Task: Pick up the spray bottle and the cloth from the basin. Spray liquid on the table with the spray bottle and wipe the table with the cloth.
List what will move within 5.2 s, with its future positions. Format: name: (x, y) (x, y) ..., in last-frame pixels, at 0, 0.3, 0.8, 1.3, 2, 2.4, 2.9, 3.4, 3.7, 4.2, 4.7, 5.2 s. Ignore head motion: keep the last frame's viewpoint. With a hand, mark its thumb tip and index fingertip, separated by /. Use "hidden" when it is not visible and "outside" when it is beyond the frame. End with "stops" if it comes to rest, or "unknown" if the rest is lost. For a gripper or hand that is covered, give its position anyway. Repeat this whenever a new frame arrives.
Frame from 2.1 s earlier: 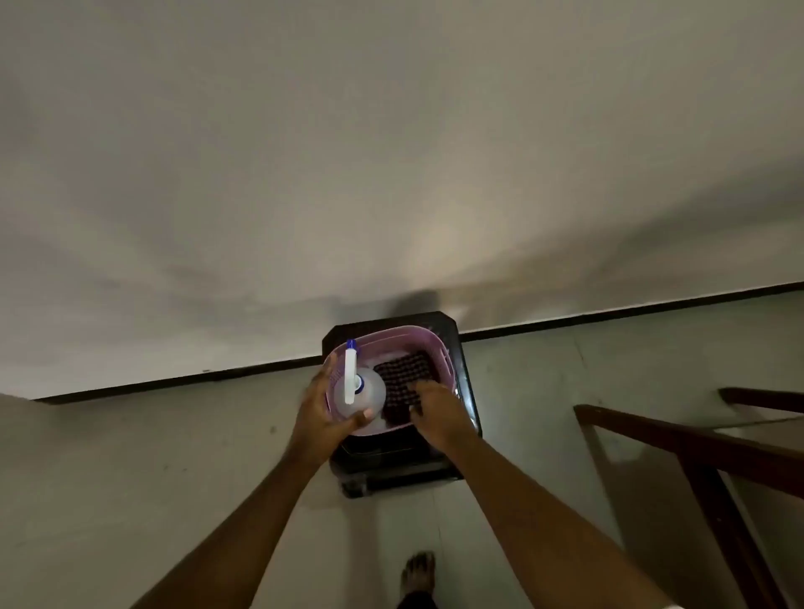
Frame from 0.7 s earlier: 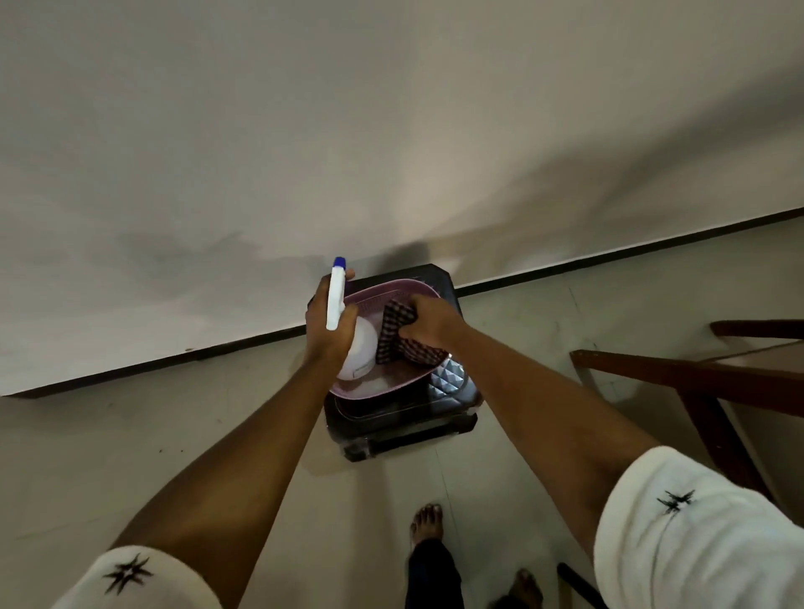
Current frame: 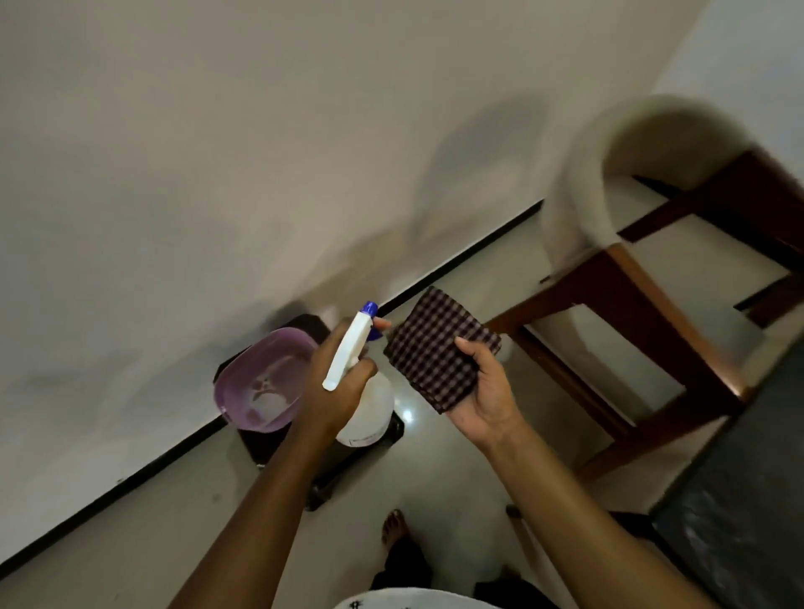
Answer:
white spray bottle with blue nozzle: (361, 387) (542, 455) outside outside outside hidden hidden hidden outside outside outside outside
checkered cloth: (440, 348) (647, 403) outside outside outside outside outside outside outside outside outside outside
left hand: (367, 361)/(379, 330) (568, 422)/(589, 380) outside outside outside outside outside outside outside outside outside outside
right hand: (448, 338)/(435, 331) (680, 405)/(631, 381) outside outside outside outside outside outside outside outside outside outside

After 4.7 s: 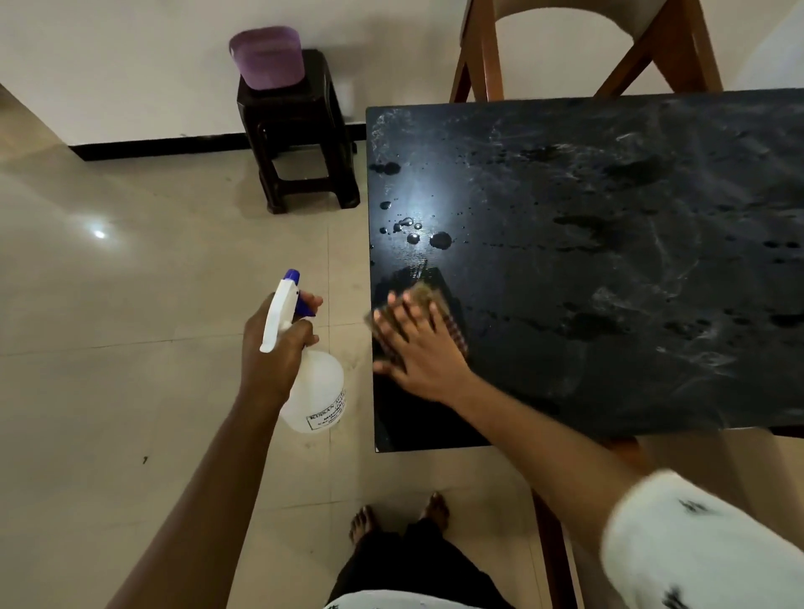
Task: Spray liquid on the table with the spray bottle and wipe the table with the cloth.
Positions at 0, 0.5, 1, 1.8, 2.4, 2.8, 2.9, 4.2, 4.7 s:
white spray bottle with blue nozzle: (304, 364) (294, 375) (276, 291) (315, 257) (326, 238) (328, 206) (329, 205) (319, 147) (326, 155)
checkered cloth: (417, 329) (397, 281) (397, 256) (402, 208) (391, 177) (397, 194) (393, 172) (395, 125) (404, 147)
left hand: (303, 328)/(313, 302) (292, 342)/(300, 313) (287, 267)/(297, 239) (318, 237)/(324, 207) (331, 213)/(330, 191) (329, 183)/(330, 158) (330, 180)/(331, 157) (322, 129)/(330, 100) (330, 129)/(333, 113)
right hand: (374, 357)/(378, 307) (365, 307)/(361, 271) (370, 266)/(362, 252) (384, 234)/(367, 211) (369, 186)/(361, 165) (364, 192)/(377, 165) (360, 172)/(374, 146) (365, 132)/(379, 105) (376, 154)/(392, 127)

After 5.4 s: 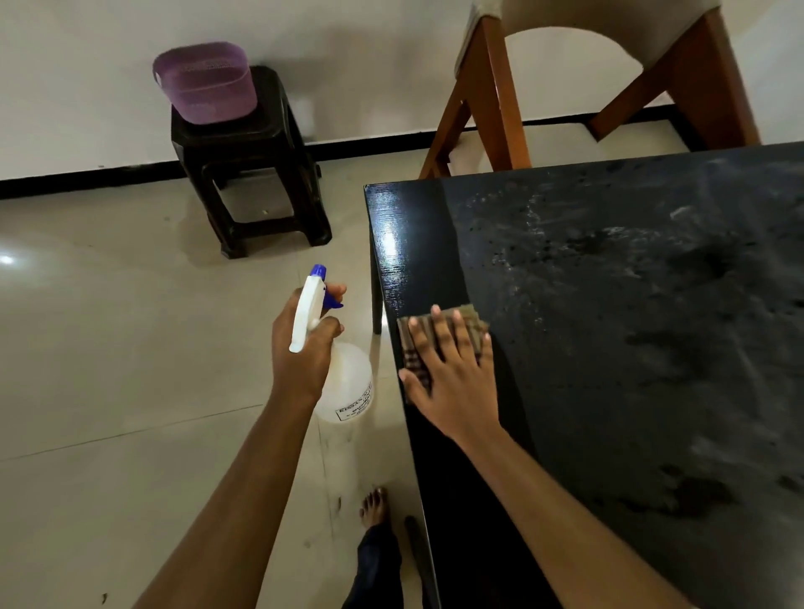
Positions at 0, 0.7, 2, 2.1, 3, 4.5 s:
white spray bottle with blue nozzle: (333, 358) outside outside outside outside (498, 478)
checkered cloth: (443, 349) (493, 543) outside outside outside (525, 361)
left hand: (336, 323)/(338, 289) (365, 586)/(366, 542) outside outside outside (491, 435)/(510, 403)
right hand: (406, 372)/(421, 320) (446, 573)/(459, 500) outside outside outside/(587, 569) (486, 370)/(500, 322)

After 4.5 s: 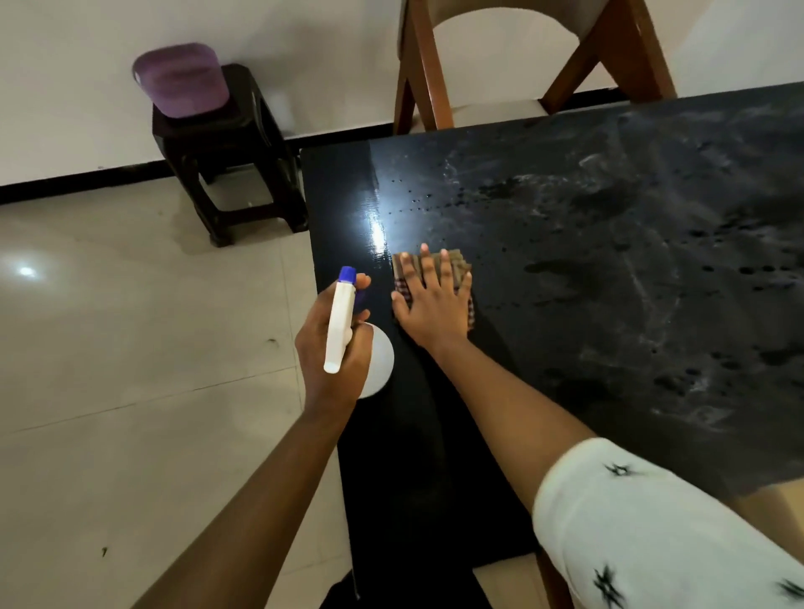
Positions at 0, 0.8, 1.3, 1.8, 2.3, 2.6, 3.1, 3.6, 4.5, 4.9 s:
white spray bottle with blue nozzle: (357, 344) (343, 281) (342, 227) (341, 196) (342, 189) (341, 186) (342, 185) (343, 197) (375, 469) outside
checkered cloth: (432, 288) (410, 241) (409, 210) (411, 199) (407, 194) (398, 148) (400, 165) (409, 204) (476, 469) (523, 563)
left hand: (361, 319)/(353, 274) (348, 264)/(341, 215) (346, 205)/(335, 157) (339, 180)/(330, 127) (341, 169)/(331, 124) (340, 169)/(334, 123) (342, 170)/(336, 128) (344, 168)/(334, 137) (387, 427)/(377, 373) (485, 553)/(505, 510)
right hand: (396, 296)/(410, 255) (376, 247)/(389, 211) (377, 212)/(388, 179) (377, 200)/(388, 168) (376, 195)/(386, 162) (366, 147)/(379, 121) (369, 165)/(380, 133) (375, 213)/(385, 176) (444, 495)/(446, 442) (489, 589)/(478, 527)

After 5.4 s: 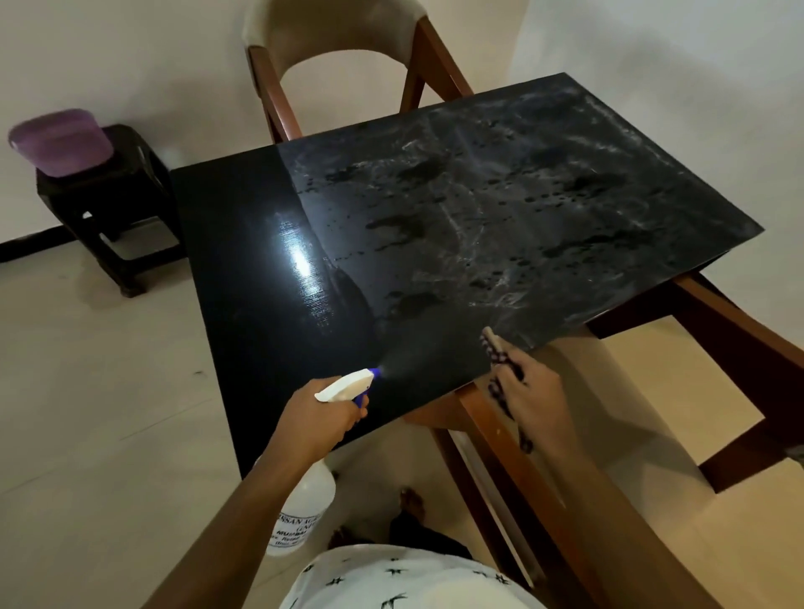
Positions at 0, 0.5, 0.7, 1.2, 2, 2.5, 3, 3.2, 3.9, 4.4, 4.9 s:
white spray bottle with blue nozzle: (308, 477) (300, 430) (291, 384) (286, 335) (247, 276) (243, 220) (247, 191) (247, 190) (246, 171) (245, 166) (242, 159)
checkered cloth: (504, 383) (426, 371) (414, 349) (422, 366) (380, 310) (339, 222) (344, 249) (319, 193) (313, 174) (313, 176) (305, 160)
left hand: (351, 416)/(363, 400) (313, 383)/(328, 356) (292, 342)/(300, 314) (284, 302)/(277, 278) (251, 253)/(245, 226) (257, 206)/(236, 170) (251, 172)/(230, 144) (249, 172)/(229, 143) (246, 152)/(227, 126) (243, 143)/(226, 120) (242, 142)/(223, 114)
right hand: (497, 359)/(490, 334) (410, 392)/(402, 359) (392, 361)/(385, 332) (404, 388)/(400, 352) (365, 334)/(362, 295) (322, 235)/(325, 212) (329, 270)/(325, 239) (302, 205)/(304, 184) (293, 183)/(295, 160) (293, 187)/(294, 161) (287, 172)/(287, 146)

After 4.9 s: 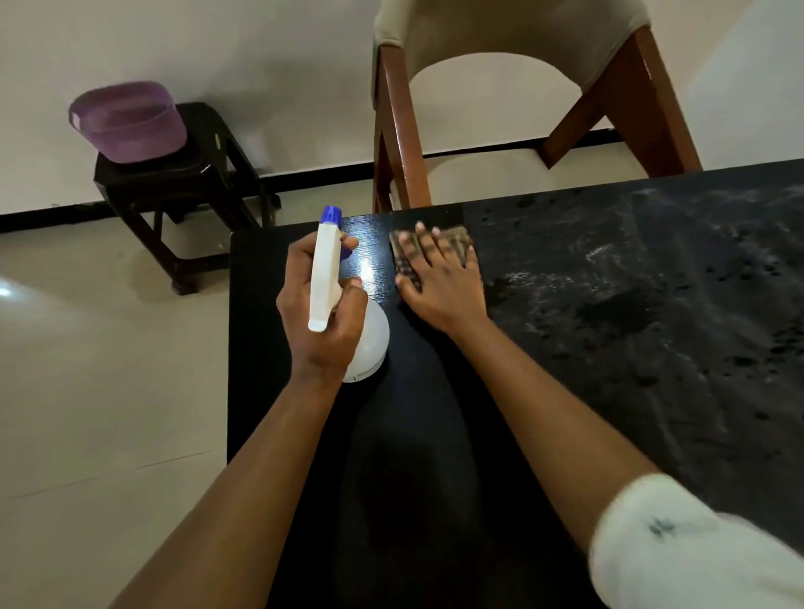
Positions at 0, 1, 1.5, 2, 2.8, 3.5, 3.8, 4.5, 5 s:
white spray bottle with blue nozzle: (348, 313) (351, 324) outside outside outside outside outside (518, 591) (528, 570)
checkered cloth: (433, 259) (457, 345) outside outside outside outside outside outside (595, 444)
left hand: (353, 275)/(333, 227) (351, 285)/(346, 242) outside/(410, 538) outside outside outside outside (527, 541)/(543, 486) (516, 506)/(571, 482)
right hand: (401, 274)/(409, 230) (426, 372)/(428, 318) outside/(505, 577) outside outside outside/(596, 549) outside outside/(612, 562) (556, 459)/(555, 404)

